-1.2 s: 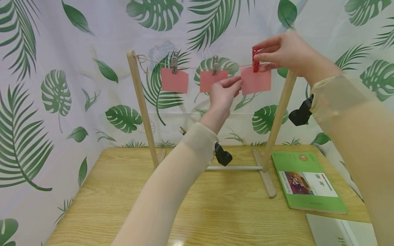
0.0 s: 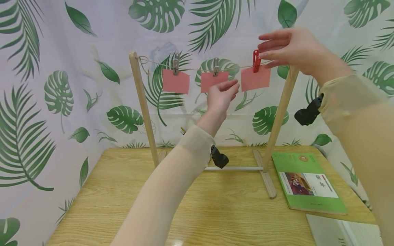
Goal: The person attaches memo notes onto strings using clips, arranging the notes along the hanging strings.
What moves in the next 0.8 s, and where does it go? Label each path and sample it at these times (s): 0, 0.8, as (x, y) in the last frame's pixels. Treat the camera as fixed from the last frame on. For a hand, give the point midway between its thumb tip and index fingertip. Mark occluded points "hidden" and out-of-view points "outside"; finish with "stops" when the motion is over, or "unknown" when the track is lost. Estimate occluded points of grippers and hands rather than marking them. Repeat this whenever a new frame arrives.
left hand: (241, 85) (227, 98)
right hand: (261, 53) (275, 57)

